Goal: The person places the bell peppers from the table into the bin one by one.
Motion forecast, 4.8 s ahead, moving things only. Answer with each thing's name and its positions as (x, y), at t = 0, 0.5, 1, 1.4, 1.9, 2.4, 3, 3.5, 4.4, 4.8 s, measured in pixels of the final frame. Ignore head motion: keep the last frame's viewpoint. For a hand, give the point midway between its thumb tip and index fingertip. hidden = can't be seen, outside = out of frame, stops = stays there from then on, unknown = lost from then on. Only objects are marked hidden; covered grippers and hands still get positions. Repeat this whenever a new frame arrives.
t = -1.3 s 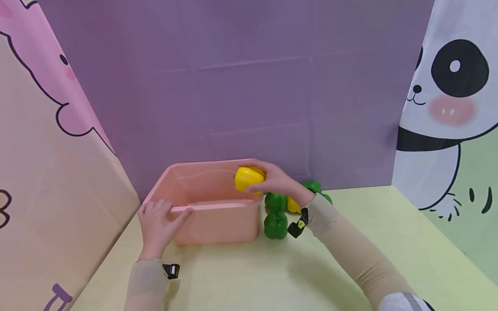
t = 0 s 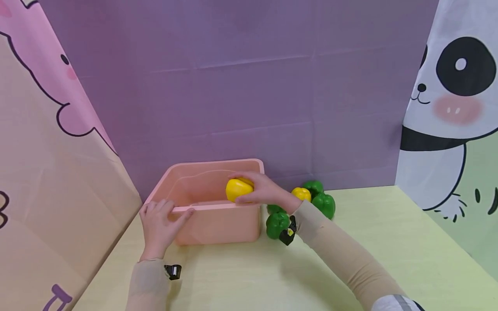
yellow bell pepper: (240, 190) (235, 188) (233, 191) (231, 194) (229, 197) (228, 197) hidden hidden (246, 201) (246, 201)
right hand: (226, 188) (222, 186) (221, 190) (218, 193) (217, 197) (218, 201) (218, 205) (218, 204) (217, 195) (223, 188)

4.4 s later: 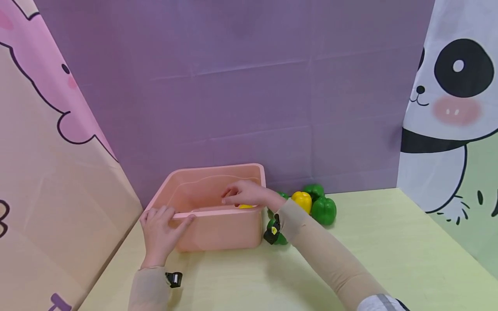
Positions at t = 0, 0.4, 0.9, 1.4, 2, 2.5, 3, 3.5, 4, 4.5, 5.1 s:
green bell pepper: (278, 233) (278, 233) (278, 233) (278, 233) (278, 233) (276, 233) (280, 231) (288, 227) (296, 226) (298, 227) (300, 227)
right hand: (216, 200) (223, 193) (252, 186) (280, 196) (265, 221) (260, 236) (264, 230) (274, 221) (282, 217) (285, 217) (287, 218)

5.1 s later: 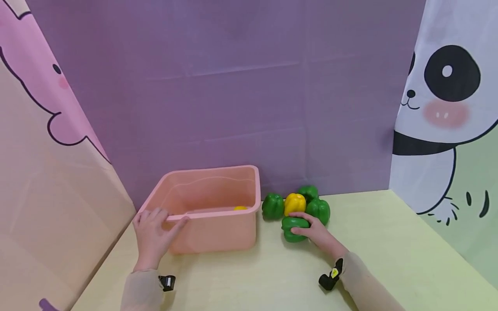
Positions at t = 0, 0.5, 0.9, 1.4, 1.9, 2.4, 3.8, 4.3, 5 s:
green bell pepper: (296, 229) (296, 230) (296, 230) (297, 230) (297, 230) (298, 230) (297, 226) (297, 222) (296, 218)

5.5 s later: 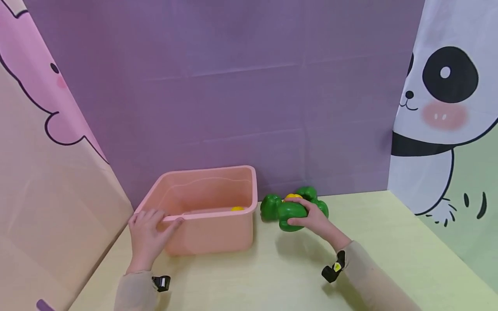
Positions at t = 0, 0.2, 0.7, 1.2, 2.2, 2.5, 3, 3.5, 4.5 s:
green bell pepper: (293, 216) (292, 213) (290, 206) (286, 199) (280, 187) (278, 182) (276, 180) (272, 180) (263, 174)
right hand: (279, 208) (278, 205) (276, 198) (272, 192) (266, 179) (265, 175) (262, 173) (259, 173) (251, 167)

